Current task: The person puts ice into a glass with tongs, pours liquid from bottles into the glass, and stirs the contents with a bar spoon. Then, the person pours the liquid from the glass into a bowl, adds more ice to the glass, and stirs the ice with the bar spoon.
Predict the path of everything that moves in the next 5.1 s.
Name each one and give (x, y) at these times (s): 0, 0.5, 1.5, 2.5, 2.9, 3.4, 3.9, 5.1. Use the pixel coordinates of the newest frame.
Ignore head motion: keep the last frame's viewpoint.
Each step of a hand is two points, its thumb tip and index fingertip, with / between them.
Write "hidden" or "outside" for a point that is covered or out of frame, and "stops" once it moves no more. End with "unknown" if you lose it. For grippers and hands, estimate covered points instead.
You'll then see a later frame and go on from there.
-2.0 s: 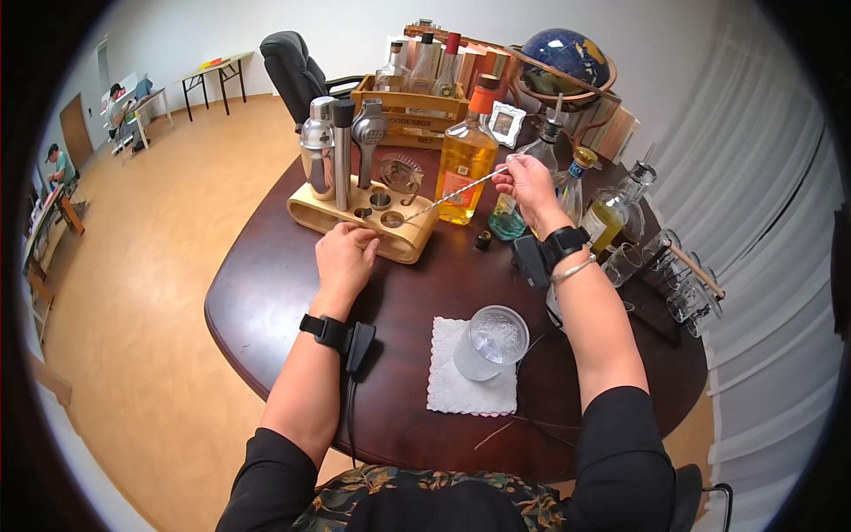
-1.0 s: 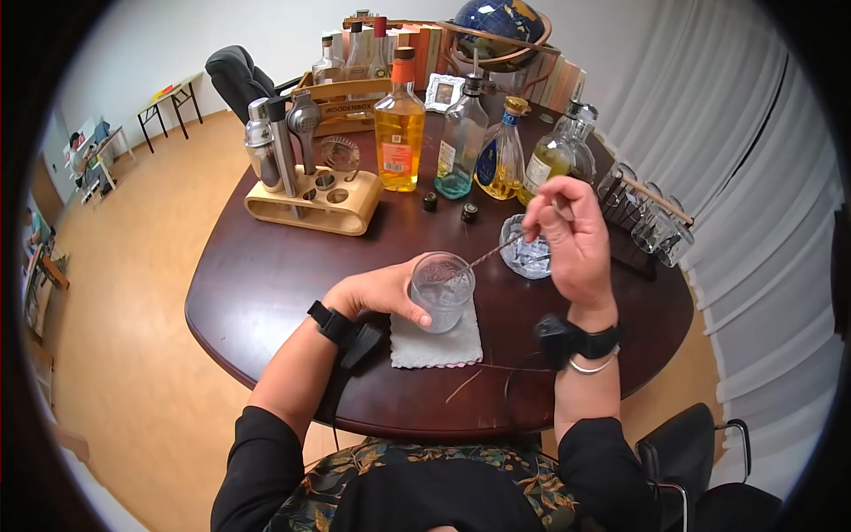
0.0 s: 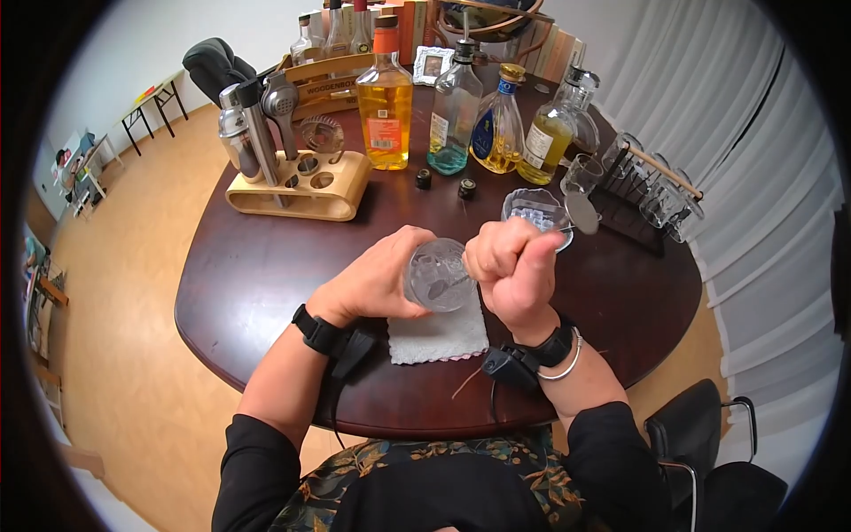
twisted metal bar spoon: (505, 255) (483, 270) (476, 256) (494, 230) (510, 247) (501, 238) (495, 287) (508, 251)
right hand: (567, 245)/(503, 272) (521, 266)/(485, 290) (532, 209)/(491, 249) (479, 232)/(476, 237) (482, 252)/(480, 243) (490, 236)/(485, 237) (482, 289)/(477, 278) (494, 256)/(490, 255)

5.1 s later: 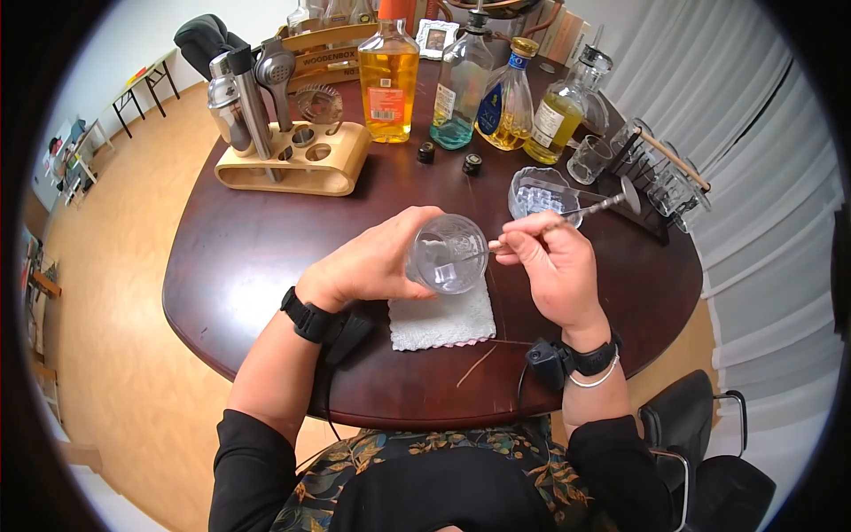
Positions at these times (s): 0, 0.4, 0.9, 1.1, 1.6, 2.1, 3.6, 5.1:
twisted metal bar spoon: (527, 233) (545, 251) (528, 252) (531, 231) (510, 287) (523, 230) (505, 277) (520, 231)
right hand: (511, 237)/(506, 235) (519, 257)/(522, 244) (501, 259)/(500, 249) (515, 231)/(507, 233) (500, 284)/(489, 272) (510, 229)/(500, 229) (492, 278)/(486, 269) (507, 231)/(500, 232)

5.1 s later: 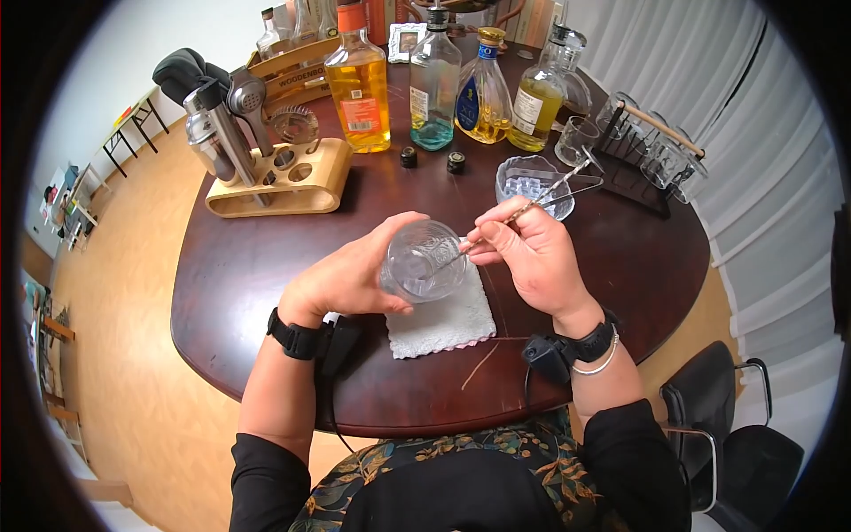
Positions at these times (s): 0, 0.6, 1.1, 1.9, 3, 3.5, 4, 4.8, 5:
twisted metal bar spoon: (500, 226) (495, 291) (501, 228) (490, 288) (525, 232) (504, 242) (503, 225) (504, 249) (498, 230)
right hand: (485, 227)/(479, 229) (484, 289)/(470, 281) (487, 229)/(480, 230) (479, 285)/(465, 276) (515, 238)/(510, 231) (483, 252)/(477, 246) (503, 215)/(494, 214) (484, 259)/(478, 254) (488, 228)/(480, 231)

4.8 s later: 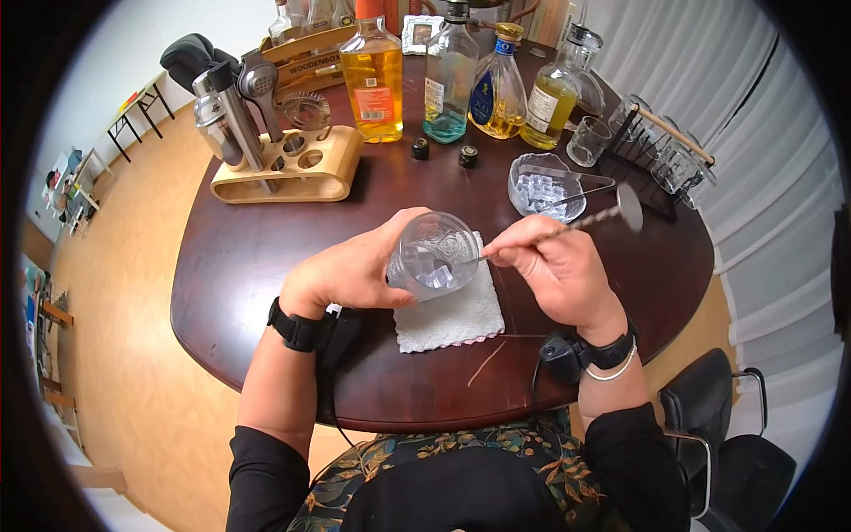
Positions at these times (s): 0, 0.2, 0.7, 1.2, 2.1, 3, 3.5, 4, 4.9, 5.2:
twisted metal bar spoon: (521, 245) (516, 226) (537, 244) (519, 258) (524, 276) (532, 218) (505, 270) (514, 222) (514, 236) (516, 221)
right hand: (501, 254)/(495, 249) (506, 223)/(497, 226) (522, 248)/(522, 239) (495, 269)/(489, 258) (503, 280)/(495, 272) (538, 208)/(526, 204) (490, 276)/(481, 265) (513, 216)/(501, 213) (505, 232)/(496, 234) (512, 214)/(502, 214)

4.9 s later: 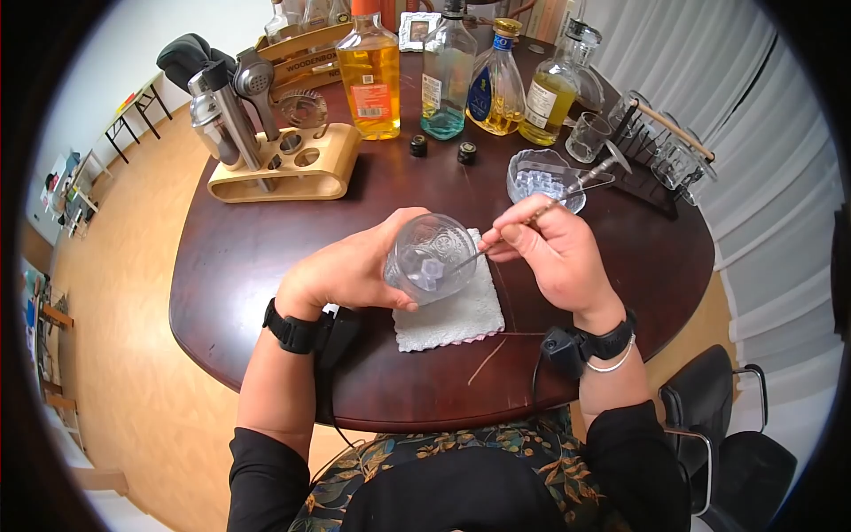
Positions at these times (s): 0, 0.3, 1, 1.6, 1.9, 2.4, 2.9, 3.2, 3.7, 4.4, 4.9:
twisted metal bar spoon: (513, 233) (516, 218) (517, 244) (515, 222) (526, 219) (513, 282) (515, 223) (544, 231) (521, 249) (533, 234) (514, 234)
clear textured drinking glass: (431, 258) (428, 255) (426, 256) (436, 273) (437, 272) (434, 273) (435, 275) (426, 268) (426, 270) (418, 261) (425, 265)
left hand: (411, 311)/(431, 216) (413, 311)/(427, 214) (401, 214)/(435, 213) (425, 245)/(455, 234) (428, 241)/(459, 237) (421, 244)/(460, 237) (425, 246)/(455, 238) (416, 235)/(445, 232) (418, 247)/(443, 233) (406, 226)/(438, 224) (419, 238)/(441, 229)
right hand: (504, 229)/(495, 231) (511, 211)/(501, 211) (494, 257)/(487, 248) (507, 219)/(497, 219) (521, 212)/(509, 209) (499, 288)/(485, 283) (507, 219)/(493, 219) (533, 235)/(528, 226) (493, 261)/(487, 255) (525, 237)/(522, 233) (478, 246)/(473, 237)

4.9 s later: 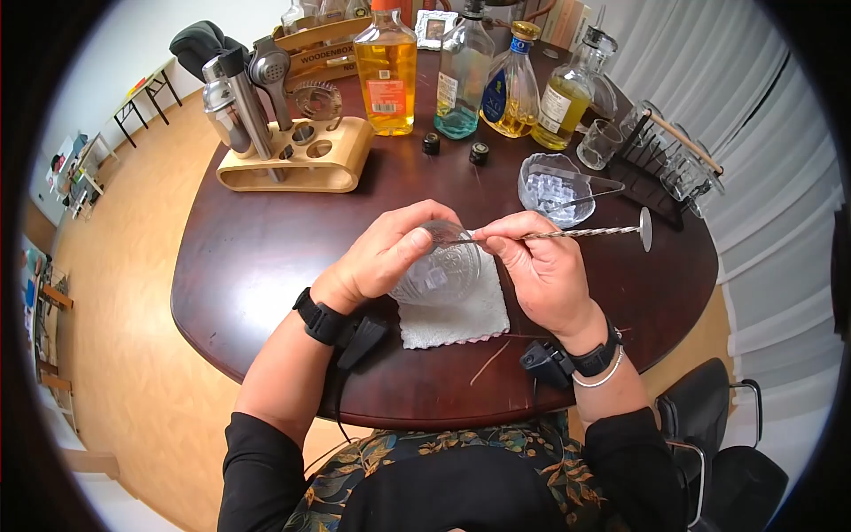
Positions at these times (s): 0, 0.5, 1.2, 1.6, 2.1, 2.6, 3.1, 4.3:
twisted metal bar spoon: (527, 237) (521, 223) (507, 274) (518, 228) (537, 260) (522, 234) (530, 222) (536, 222)
left hand: (433, 236)/(453, 228) (431, 231)/(452, 227) (430, 227)/(452, 225) (430, 229)/(452, 225) (425, 220)/(450, 221) stops
right hand: (490, 246)/(486, 238) (502, 221)/(494, 222) (483, 280)/(473, 272) (497, 229)/(489, 230) (512, 263)/(506, 254) (496, 244)/(487, 244) (532, 214)/(523, 211) (525, 220)/(518, 217)

